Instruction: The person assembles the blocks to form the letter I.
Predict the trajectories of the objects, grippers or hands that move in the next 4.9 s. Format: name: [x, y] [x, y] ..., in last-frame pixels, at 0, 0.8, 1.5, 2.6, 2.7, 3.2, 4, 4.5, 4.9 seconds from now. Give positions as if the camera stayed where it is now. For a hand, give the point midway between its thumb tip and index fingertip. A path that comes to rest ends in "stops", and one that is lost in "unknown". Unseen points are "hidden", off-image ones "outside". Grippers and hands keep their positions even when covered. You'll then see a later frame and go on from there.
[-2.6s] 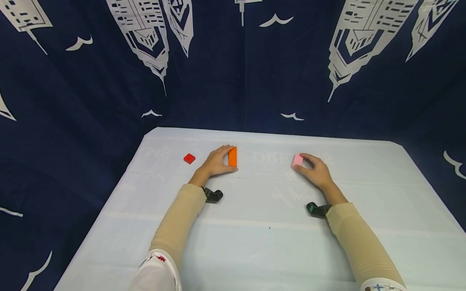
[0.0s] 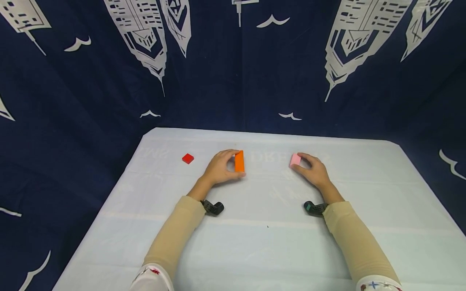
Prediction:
long orange block: [240, 162] [245, 168] [250, 174] [252, 185] stops
left hand: [248, 163] [254, 170] [258, 176] [261, 187] [261, 187] [259, 187] [259, 187] [258, 184] [258, 183]

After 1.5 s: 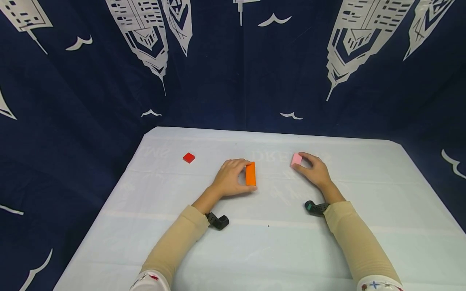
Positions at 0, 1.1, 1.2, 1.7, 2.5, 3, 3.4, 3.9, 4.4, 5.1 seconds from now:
long orange block: [250, 174] [253, 184] stops
pink block: [296, 160] [296, 160] [296, 160] [296, 160] [296, 160] [297, 161] [297, 162] [297, 161] [292, 162] [285, 163]
left hand: [259, 176] [262, 186] [262, 186] [260, 187] [260, 187] [259, 183] stops

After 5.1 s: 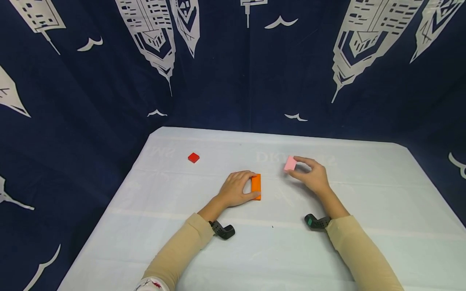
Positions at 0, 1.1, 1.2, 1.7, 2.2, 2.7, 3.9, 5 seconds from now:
pink block: [290, 164] [279, 173] [277, 173] [272, 179] [267, 187] [264, 198] [258, 211] [256, 211]
right hand: [296, 164] [285, 173] [283, 174] [278, 180] [274, 188] [269, 200] [263, 212] [261, 213]

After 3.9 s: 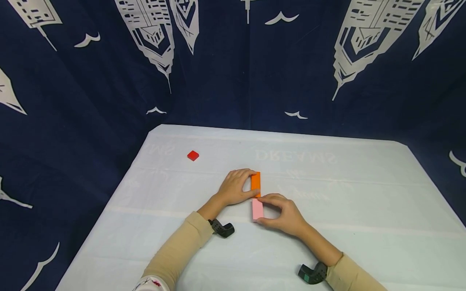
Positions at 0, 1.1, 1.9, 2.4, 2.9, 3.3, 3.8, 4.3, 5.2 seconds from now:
right hand: [262, 211] [260, 211] [260, 209] [261, 206] [264, 189] stops

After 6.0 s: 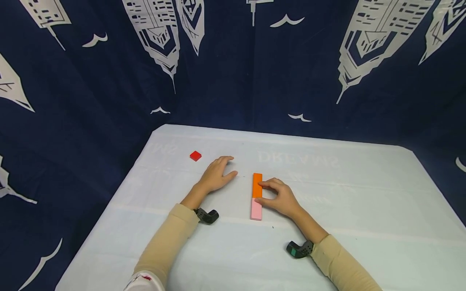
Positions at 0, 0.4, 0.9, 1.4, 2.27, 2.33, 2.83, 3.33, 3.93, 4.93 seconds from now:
small red square block: [195, 155] [195, 155] [195, 155] [195, 155] [195, 155] [195, 155] [195, 156] [196, 155] [208, 151] [224, 149]
left hand: [240, 165] [229, 159] [218, 154] [208, 151] [201, 155] [201, 155] [201, 155] [202, 154] [214, 151] [230, 149]

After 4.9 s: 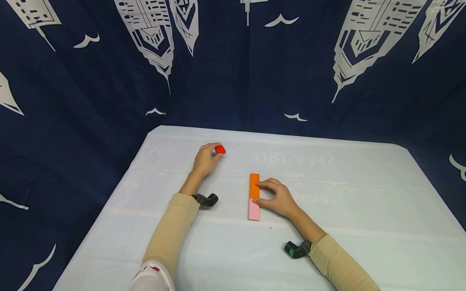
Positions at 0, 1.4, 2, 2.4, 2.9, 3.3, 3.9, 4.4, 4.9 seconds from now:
small red square block: [220, 150] [239, 153] [247, 153] [252, 156] [255, 160] [255, 164] stops
left hand: [226, 149] [245, 153] [254, 153] [259, 156] [262, 159] [262, 163] [261, 166] unknown

